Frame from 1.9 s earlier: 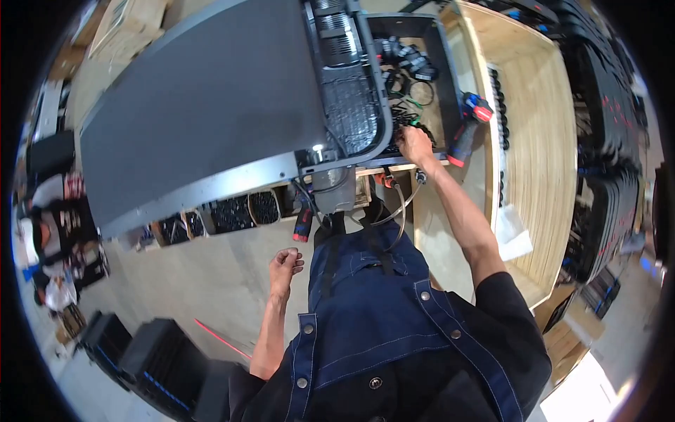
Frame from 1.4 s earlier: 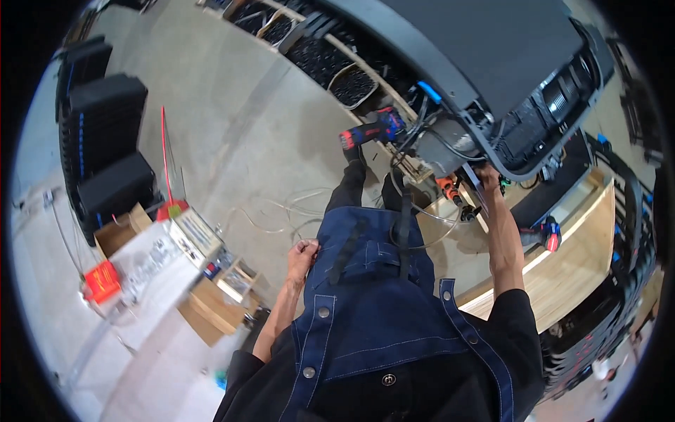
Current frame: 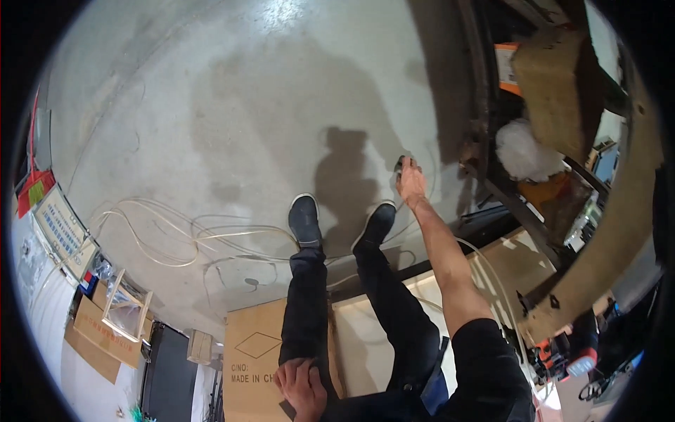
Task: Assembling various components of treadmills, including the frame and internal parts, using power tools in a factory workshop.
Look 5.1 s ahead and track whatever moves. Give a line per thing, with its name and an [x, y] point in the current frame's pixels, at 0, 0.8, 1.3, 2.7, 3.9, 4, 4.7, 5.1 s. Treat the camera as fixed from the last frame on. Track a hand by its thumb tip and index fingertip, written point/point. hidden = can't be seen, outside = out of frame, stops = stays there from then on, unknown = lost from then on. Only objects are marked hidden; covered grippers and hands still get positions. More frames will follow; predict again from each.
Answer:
blue and red cordless drill with long bit: [563, 376] [563, 376] [563, 376] [563, 376] [558, 415] [560, 415] [571, 407] [575, 406]
small dark metal wrench: [400, 165] [538, 316] hidden hidden hidden hidden hidden hidden
left hand: [313, 369]/[312, 361] outside unknown
right hand: [401, 175]/[405, 162] outside/[558, 417] [585, 416]/[584, 411] [607, 375]/[609, 369] [554, 405]/[553, 397] [552, 409]/[553, 399] [556, 406]/[560, 396] [559, 404]/[563, 394]

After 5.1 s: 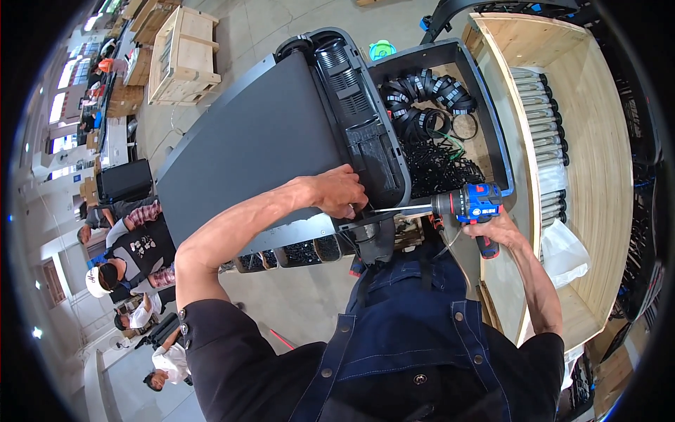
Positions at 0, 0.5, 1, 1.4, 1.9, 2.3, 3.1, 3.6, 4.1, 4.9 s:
black treadmill deck: [276, 150] [276, 150] [276, 150] [276, 150] [276, 150] [276, 150] [276, 150] [276, 150] [261, 143] [216, 160]
blue and red cordless drill with long bit: [477, 207] [479, 210] [475, 204] [473, 197] [464, 188] [479, 185] [518, 154] [509, 156] stops
left hand: [349, 217]/[352, 212] [351, 216]/[354, 211] [340, 222]/[353, 207] [341, 223]/[351, 209] [335, 164]/[333, 142] [283, 214]/[272, 199] [291, 217]/[275, 200] [236, 258]/[215, 240] [218, 250]/[206, 240] [112, 268]/[95, 261]
right hand: [466, 231]/[466, 216] [468, 237]/[471, 211] [466, 231]/[465, 212] [466, 225]/[466, 205] [462, 220]/[459, 204] [470, 209]/[470, 185] [506, 177]/[522, 166] [328, 255]/[333, 241] [285, 219]/[286, 219] [215, 284]/[220, 265]

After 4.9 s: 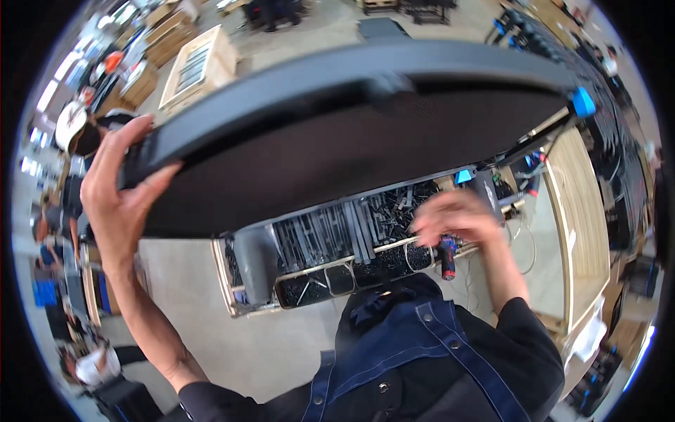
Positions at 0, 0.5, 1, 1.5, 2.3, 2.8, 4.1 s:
black treadmill deck: [348, 132] [362, 144] [387, 184] [376, 168] [356, 163] [359, 169] [394, 154]
blue and red cordless drill with short bit: [447, 251] [447, 251] [447, 251] [447, 251] [447, 251] hidden [473, 256]
left hand: [171, 171]/[148, 119] [250, 39]/[231, 54] [294, 105]/[284, 114] [292, 209]/[286, 200] [287, 227]/[284, 224] [283, 219]/[280, 217] [414, 260]/[411, 260]
right hand: [446, 215]/[419, 211] [429, 179]/[420, 173] [446, 221]/[437, 216] [432, 214]/[423, 211] [419, 197]/[411, 197] [405, 248]/[409, 244] [477, 274]/[472, 263]

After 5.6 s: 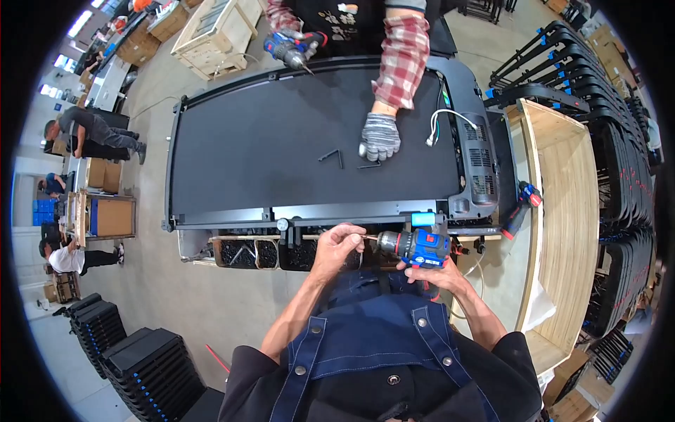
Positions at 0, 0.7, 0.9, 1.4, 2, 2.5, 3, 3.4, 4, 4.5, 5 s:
blue and red cordless drill with short bit: [422, 249] [444, 230] [462, 231] [466, 237] [451, 221] [441, 214] [428, 213] [420, 208] [450, 243] [481, 233] [483, 251]
black L-shaped bracket: [334, 155] [342, 164] [365, 181] [385, 205] [403, 204] hidden hidden hidden hidden hidden hidden
left hand: [360, 236]/[363, 233] [340, 163]/[340, 158] [362, 175]/[356, 171] [382, 209]/[376, 209] [395, 200]/[393, 195] [393, 201]/[394, 197] [397, 203]/[397, 198] [392, 207]/[395, 200] [351, 263]/[352, 256] [405, 228]/[411, 221] [418, 210]/[433, 202]
right hand: [407, 274]/[404, 251] [425, 250]/[423, 231] [441, 249]/[440, 229] [446, 255]/[448, 230] [457, 247]/[458, 233] [450, 238]/[451, 222] [450, 224]/[442, 208] [447, 216]/[428, 197] [450, 267]/[451, 247] [467, 255]/[470, 238] [464, 269]/[471, 257]

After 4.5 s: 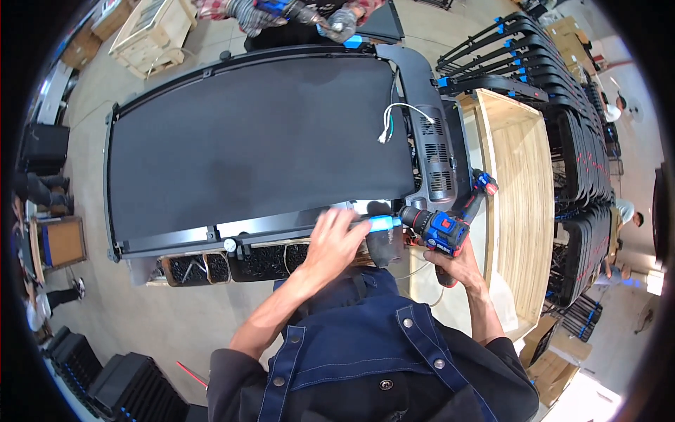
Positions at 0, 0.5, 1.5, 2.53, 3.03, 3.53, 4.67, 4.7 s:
blue and red cordless drill with short bit: [443, 233] [443, 250] [437, 257] [429, 255] [409, 243] [383, 262] [402, 284] [403, 280]
left hand: [361, 234]/[366, 225] [371, 210]/[386, 201] [363, 204]/[370, 196] [379, 214]/[380, 204] [383, 204]/[385, 197] [405, 235]/[380, 226] [296, 262]/[297, 262] [297, 263]/[298, 262]
right hand: [428, 255]/[430, 237] [426, 268]/[431, 254] [416, 271]/[423, 259] [404, 271]/[409, 241] [384, 271]/[372, 232] [369, 285]/[349, 269] [387, 300]/[386, 283] [387, 299]/[386, 282]

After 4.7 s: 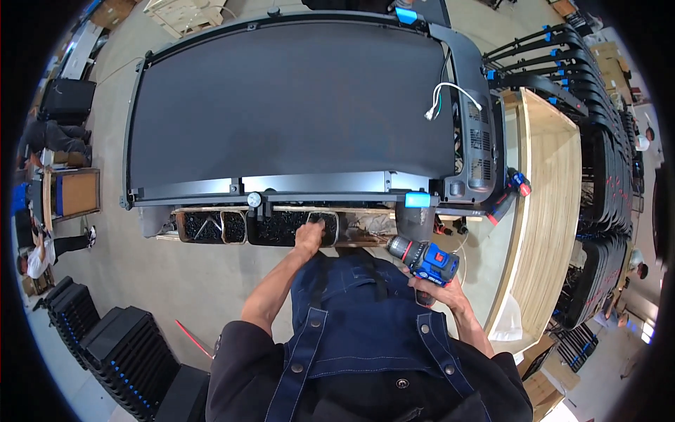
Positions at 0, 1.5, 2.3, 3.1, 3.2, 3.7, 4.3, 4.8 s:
black treadmill deck: [306, 108] [306, 108] [306, 108] [306, 108] [306, 108] [295, 107] [210, 170] [163, 252]
blue and red cordless drill with short bit: [431, 264] [447, 215] [425, 203] [378, 245] [374, 240] [364, 228] hidden hidden
left hand: [318, 232]/[319, 231] [399, 204]/[411, 211] [395, 209]/[408, 217] [237, 211]/[229, 197] [239, 205]/[234, 198] [225, 201]/[224, 195] [110, 326]/[76, 299] [96, 380]/[78, 365]
right hand: [411, 282]/[411, 264] [442, 239]/[444, 220] [446, 221]/[438, 193] [380, 270]/[392, 244] [373, 260]/[390, 237] [326, 223]/[329, 217] [257, 147]/[251, 159] [185, 197]/[186, 208]

